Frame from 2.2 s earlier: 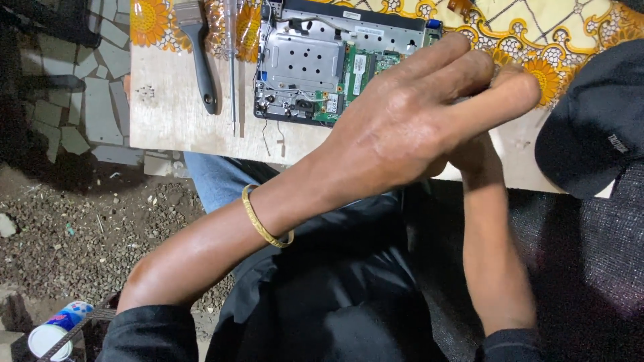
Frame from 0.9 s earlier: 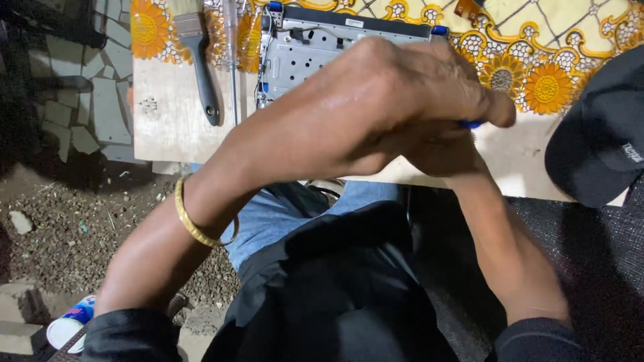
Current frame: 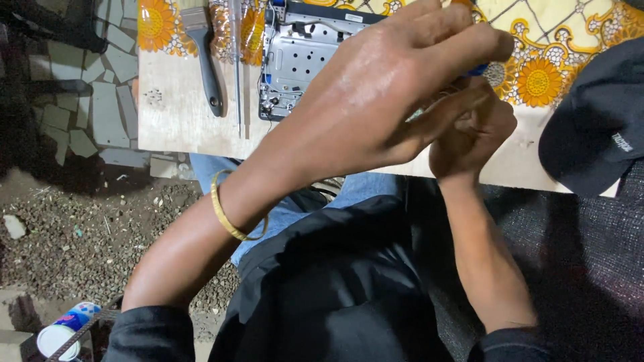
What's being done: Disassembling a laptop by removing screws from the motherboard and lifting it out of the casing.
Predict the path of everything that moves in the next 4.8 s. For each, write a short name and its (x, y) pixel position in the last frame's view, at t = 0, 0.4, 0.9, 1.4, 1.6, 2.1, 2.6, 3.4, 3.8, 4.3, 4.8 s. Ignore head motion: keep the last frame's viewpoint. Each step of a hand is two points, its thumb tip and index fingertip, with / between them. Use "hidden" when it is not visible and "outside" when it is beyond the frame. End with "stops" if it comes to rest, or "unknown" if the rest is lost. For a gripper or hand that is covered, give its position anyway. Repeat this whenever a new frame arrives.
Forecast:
black screwdriver with blue cap: (473, 71) (454, 83) (436, 98) (429, 98) (439, 96) (450, 91) (435, 97) (403, 26) (359, 41) (310, 38) (155, 127)
left hand: (484, 85)/(498, 56) (467, 80)/(486, 41) (459, 99)/(444, 88) (456, 108)/(432, 77) (444, 107)/(430, 106) (481, 113)/(437, 77) (436, 114)/(427, 66) (435, 40)/(385, 52) outside/(304, 39) outside/(285, 18) (134, 110)/(117, 121)
right hand: (447, 86)/(444, 98) (463, 80)/(461, 100) (419, 101)/(433, 88) (397, 108)/(434, 94) (405, 107)/(417, 94) (470, 90)/(442, 76) (405, 103)/(424, 84) (434, 105)/(443, 76) (432, 113)/(410, 108) (444, 113)/(447, 112) (549, 112)/(559, 105)

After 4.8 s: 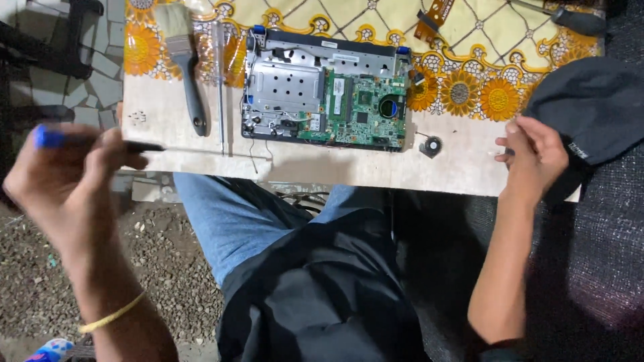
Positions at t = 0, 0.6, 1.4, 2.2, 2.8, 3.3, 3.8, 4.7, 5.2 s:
black screwdriver with blue cap: (139, 147) (208, 109) (241, 98) (233, 94) (232, 93) (229, 87) (281, 117) hidden hidden
left hand: (119, 131)/(101, 141) (241, 105)/(227, 114) (264, 95)/(249, 106) (254, 89)/(242, 101) (254, 87)/(242, 102) (251, 82)/(241, 95) (302, 115)/(284, 123) (298, 118)/(295, 138) (314, 103)/(305, 114)
right hand: (511, 126)/(518, 119) (331, 127)/(340, 115) (317, 131)/(328, 118) (318, 131)/(329, 118) (318, 131)/(329, 118) (319, 131)/(330, 118) (324, 128)/(332, 118) (214, 99)/(246, 133) (256, 62)/(298, 129)

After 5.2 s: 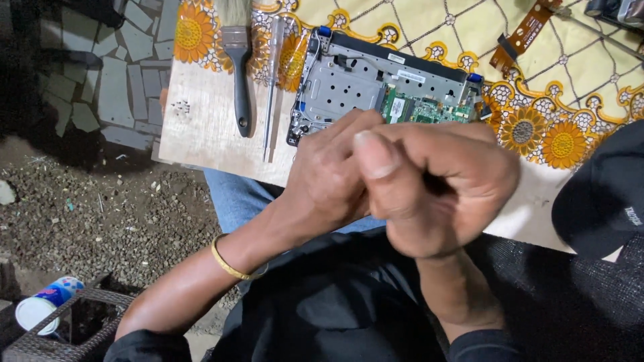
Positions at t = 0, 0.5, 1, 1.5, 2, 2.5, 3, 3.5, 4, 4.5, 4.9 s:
black screwdriver with blue cap: hidden hidden (437, 138) (416, 147) (430, 154) (422, 149) (423, 155) (427, 138) (415, 129) (412, 128) (423, 127)
left hand: (391, 153)/(376, 161) (398, 168)/(406, 164) (397, 160)/(390, 148) (398, 173)/(413, 144) (416, 178)/(438, 148) (410, 171)/(410, 154) (402, 171)/(403, 162) (400, 157)/(416, 135) (403, 154)/(409, 136) (404, 144)/(391, 134) (411, 151)/(395, 136)
right hand: (368, 144)/(386, 204) (406, 185)/(465, 206) (419, 159)/(419, 129) (397, 169)/(390, 129) (407, 161)/(415, 127) (405, 161)/(404, 128) (413, 165)/(412, 137) (398, 153)/(423, 116) (421, 145)/(428, 115) (386, 141)/(412, 109) (389, 145)/(415, 111)

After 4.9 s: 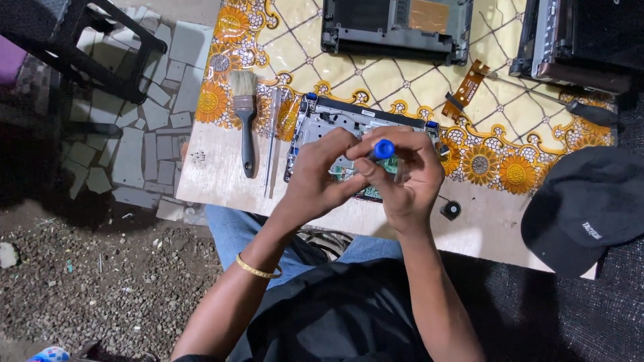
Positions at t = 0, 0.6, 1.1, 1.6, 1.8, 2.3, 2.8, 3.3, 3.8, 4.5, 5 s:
black screwdriver with blue cap: (379, 153) (365, 146) (352, 119) (336, 115) (311, 124) (296, 138) (269, 145) (299, 156) (304, 160) (306, 161) (315, 161)
left hand: (375, 172)/(363, 162) (361, 162)/(369, 146) (365, 141)/(368, 121) (353, 140)/(356, 120) (331, 143)/(331, 124) (316, 155)/(316, 139) (285, 152)/(271, 121) (311, 170)/(310, 155) (312, 173)/(315, 159) (314, 174)/(317, 159) (329, 194)/(337, 180)
right hand: (355, 164)/(371, 141) (398, 161)/(389, 131) (354, 193)/(361, 171) (385, 192)/(381, 192) (467, 205)/(457, 210) (479, 210)/(473, 224) (437, 192)/(432, 193) (349, 182)/(356, 180) (351, 181)/(356, 182) (353, 181)/(357, 182) (319, 196)/(322, 189)

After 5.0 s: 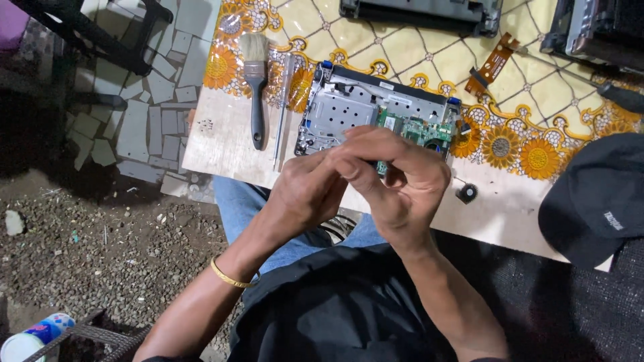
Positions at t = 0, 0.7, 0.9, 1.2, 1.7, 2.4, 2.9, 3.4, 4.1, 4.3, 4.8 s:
black screwdriver with blue cap: (336, 124) (353, 124) hidden hidden hidden (384, 127) (396, 140) hidden hidden hidden hidden
left hand: (347, 163)/(358, 148) (353, 151)/(356, 142) (371, 154)/(361, 128) (373, 149)/(369, 116) (356, 152)/(354, 157) (371, 140)/(356, 141) (389, 160)/(393, 140) (359, 146)/(367, 146) (366, 145)/(364, 149) (373, 150)/(368, 158) (364, 147)/(373, 140)
right hand: (342, 159)/(345, 152) (353, 104)/(330, 119) (362, 123)/(372, 123) (370, 122)/(354, 128) (373, 129)/(356, 140) (362, 124)/(382, 114) (412, 153)/(420, 80) (353, 87)/(363, 151) (376, 103)/(370, 125) (397, 99)/(389, 154) (389, 82)/(381, 91)

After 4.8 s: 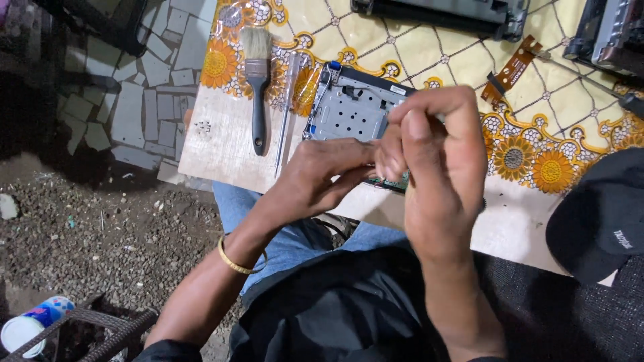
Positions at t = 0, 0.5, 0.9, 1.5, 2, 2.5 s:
green laptop motherboard: (396, 181) (396, 181) (396, 181) (396, 181) (418, 146) (423, 142)
left hand: (376, 171)/(385, 162) (378, 169)/(369, 175) (386, 178)/(387, 169) (341, 163)/(342, 155) (345, 160)/(349, 153) (344, 161)/(348, 153)
right hand: (414, 120)/(402, 123) (412, 139)/(389, 158) (432, 144)/(418, 187) (550, 157)/(526, 197) (371, 174)/(376, 151) (384, 167)/(389, 147)

